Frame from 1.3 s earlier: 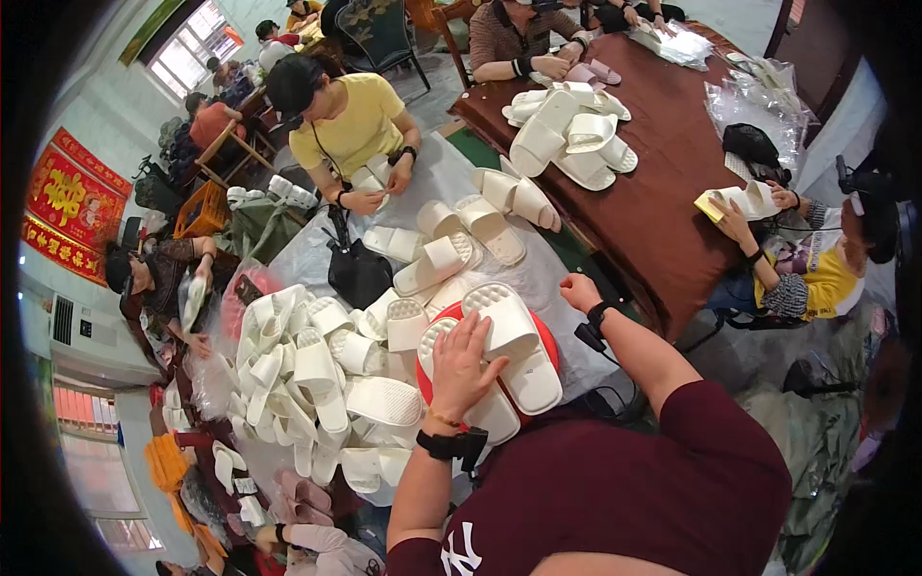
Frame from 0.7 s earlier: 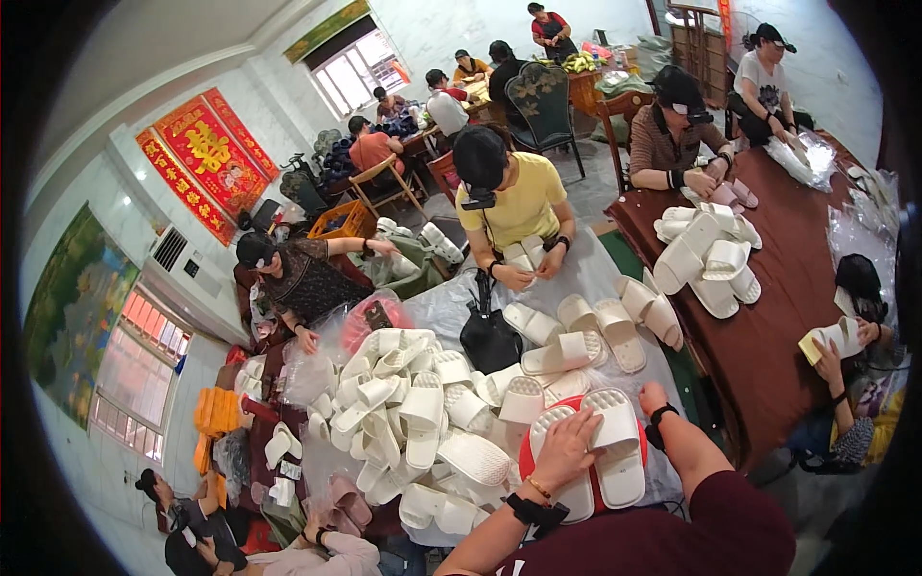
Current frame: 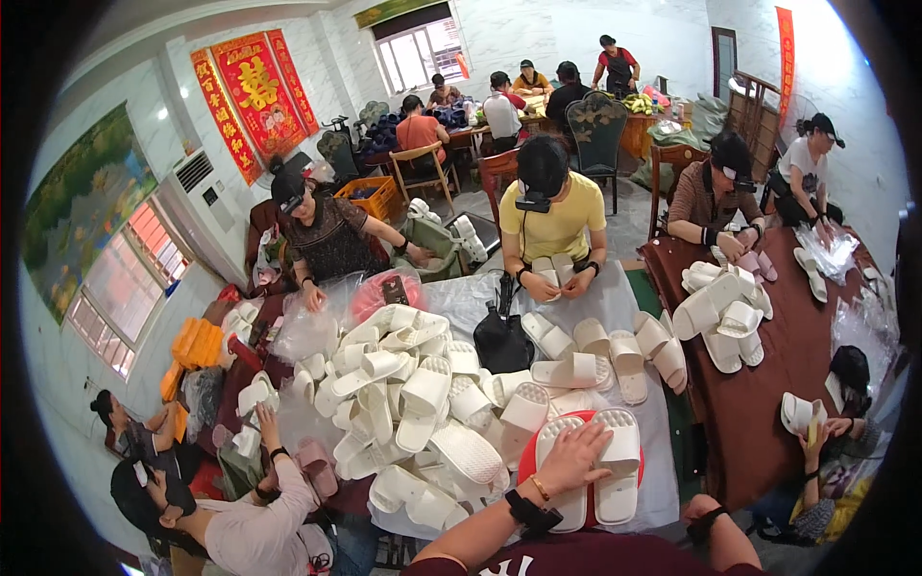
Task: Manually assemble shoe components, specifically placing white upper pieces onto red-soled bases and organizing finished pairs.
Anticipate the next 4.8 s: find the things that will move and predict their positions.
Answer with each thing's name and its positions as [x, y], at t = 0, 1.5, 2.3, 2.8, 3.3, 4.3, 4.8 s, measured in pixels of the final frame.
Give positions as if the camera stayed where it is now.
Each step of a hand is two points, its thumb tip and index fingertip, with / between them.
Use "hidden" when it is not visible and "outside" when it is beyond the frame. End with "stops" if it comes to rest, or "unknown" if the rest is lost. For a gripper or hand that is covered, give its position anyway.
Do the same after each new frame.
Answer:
left hand: [605, 465]/[611, 430] [529, 438]/[532, 437] [579, 426]/[575, 425] [567, 401]/[565, 403] [597, 418]/[591, 420] [619, 419]/[615, 420] [603, 416]/[602, 417]
right hand: [690, 518]/[694, 515] [589, 486]/[587, 496] [582, 473]/[579, 482] [632, 481]/[633, 480] [597, 534]/[593, 529] [612, 487]/[609, 484] [626, 420]/[624, 408]

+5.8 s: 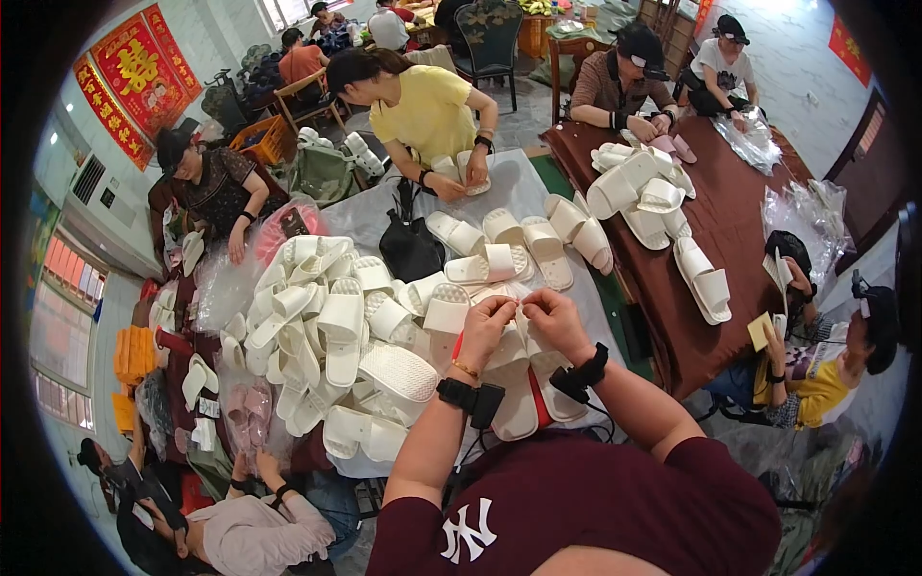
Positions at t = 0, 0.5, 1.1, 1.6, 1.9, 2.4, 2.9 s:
white slide slipper (left foot): [510, 377] [510, 377] [510, 377] [510, 377] [510, 377] [510, 377] [492, 366]
white slide slipper (right foot): [555, 367] [555, 367] [555, 367] [555, 367] [555, 367] [555, 367] [526, 341]
left hand: [512, 306]/[517, 305] [513, 305]/[516, 304] [515, 306]/[517, 305] [515, 307]/[517, 305] [518, 310]/[519, 309] [523, 314]/[521, 309] [680, 370]/[686, 340]
right hand: [528, 307]/[524, 305] [527, 308]/[525, 305] [527, 309]/[525, 305] [527, 309]/[525, 305] [528, 311]/[527, 301] [530, 309]/[529, 298] [466, 340]/[450, 358]

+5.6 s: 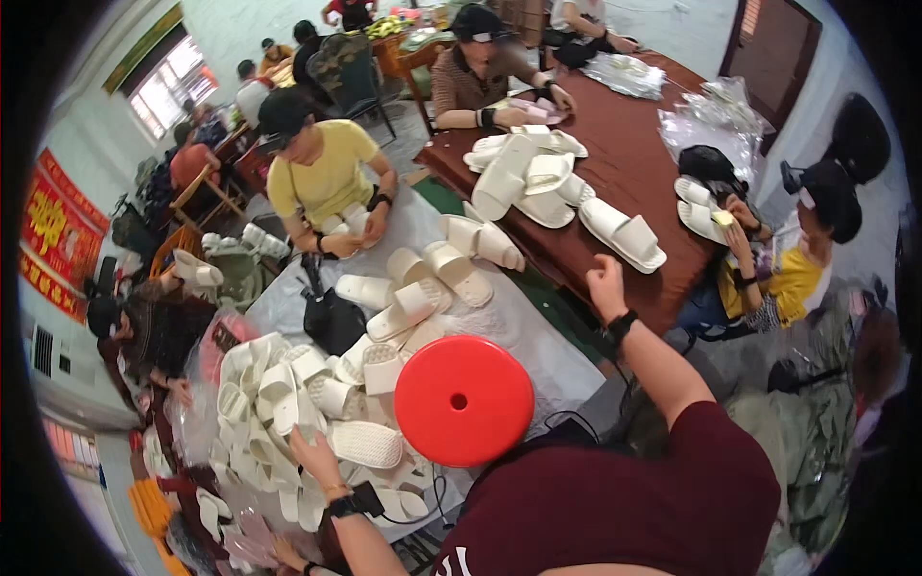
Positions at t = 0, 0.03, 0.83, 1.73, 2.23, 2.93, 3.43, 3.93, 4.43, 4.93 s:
large white slide slipper (left foot): [618, 238] [618, 238] [619, 231] [430, 365] [397, 392] [438, 406] [440, 420] [431, 416] stops
large white slide slipper (right foot): [630, 235] [630, 235] [630, 231] [467, 355] [477, 358] [488, 376] stops
left hand: [319, 432]/[296, 423] [325, 433]/[303, 424] [374, 434]/[357, 425] [410, 402]/[419, 385] [377, 424]/[382, 419] [401, 365]/[388, 359] [450, 399]/[413, 380] [465, 378]/[431, 342] [468, 384]/[446, 347] [465, 383]/[447, 345]
right hand: [592, 276]/[596, 264] [608, 266]/[615, 255] [647, 247]/[642, 246] [530, 338]/[514, 328] [537, 338]/[521, 327] [483, 303]/[480, 301] [481, 331]/[475, 303] [527, 322]/[530, 322] [527, 327]/[529, 312] [507, 324]/[510, 313]

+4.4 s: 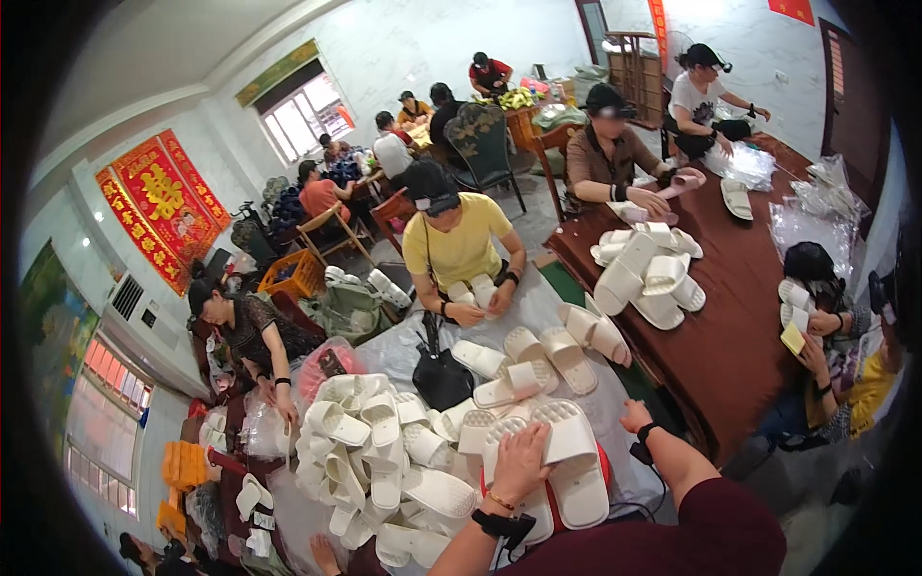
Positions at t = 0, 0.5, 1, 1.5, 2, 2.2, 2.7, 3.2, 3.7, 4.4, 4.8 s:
left hand: [556, 461]/[546, 425] [553, 460]/[547, 423] [557, 462]/[550, 424] [559, 461]/[552, 424] [565, 458]/[553, 422] [568, 454]/[554, 421] [525, 453]/[537, 451] [526, 512]/[523, 520] [506, 497]/[513, 511] stops
right hand: [620, 419]/[626, 405] [603, 414]/[608, 403] [596, 417]/[601, 416] [642, 433]/[643, 433] [695, 402]/[696, 406] [687, 381]/[686, 385] [569, 471]/[572, 469] [596, 505]/[597, 503] [580, 489]/[571, 480] [563, 518]/[561, 513] [559, 519]/[559, 514]

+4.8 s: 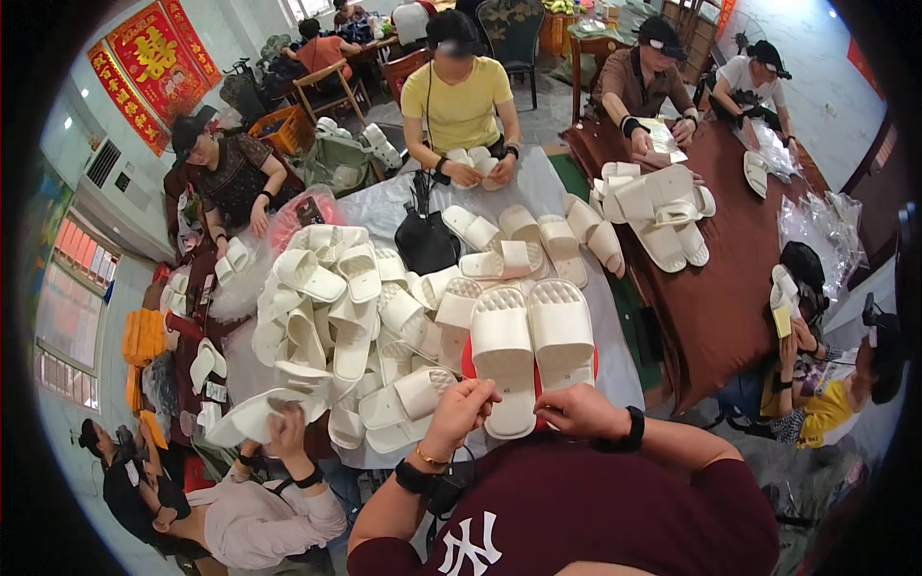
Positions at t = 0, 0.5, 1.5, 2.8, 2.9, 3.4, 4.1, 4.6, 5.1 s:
left hand: [487, 381]/[495, 400] [467, 368]/[480, 384] [515, 396]/[503, 408] [467, 299]/[473, 302] [472, 293]/[476, 292] [524, 295]/[522, 288] [518, 294]/[517, 289] [516, 289]/[514, 286] [520, 296]/[515, 289]
right hand: [541, 415]/[540, 409] [546, 407]/[547, 403] [562, 404]/[561, 401] [594, 281]/[589, 277] [594, 274]/[589, 270] [541, 288]/[534, 289] [602, 292]/[599, 290] [579, 292]/[575, 288] [571, 284]/[567, 281]

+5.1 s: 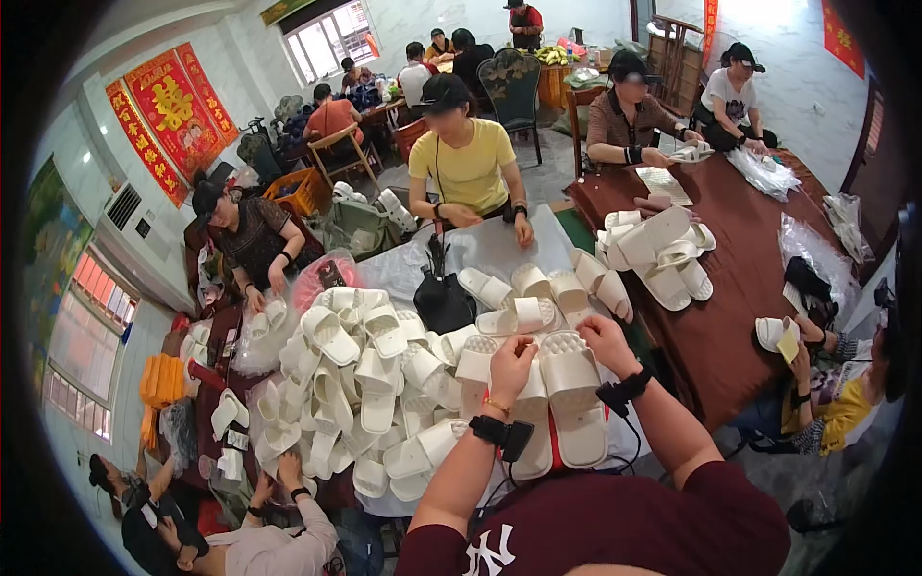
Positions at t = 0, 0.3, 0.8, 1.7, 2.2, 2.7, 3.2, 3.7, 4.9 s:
thin white tie string: [558, 334] [545, 330] [538, 333] [534, 338] [535, 342] [537, 342] stops
right hand: [581, 332]/[577, 330] [554, 330]/[551, 323] [546, 336]/[544, 325] [540, 339]/[538, 335] [542, 342]/[542, 338] [543, 342]/[544, 339] [543, 345]/[544, 342] stops

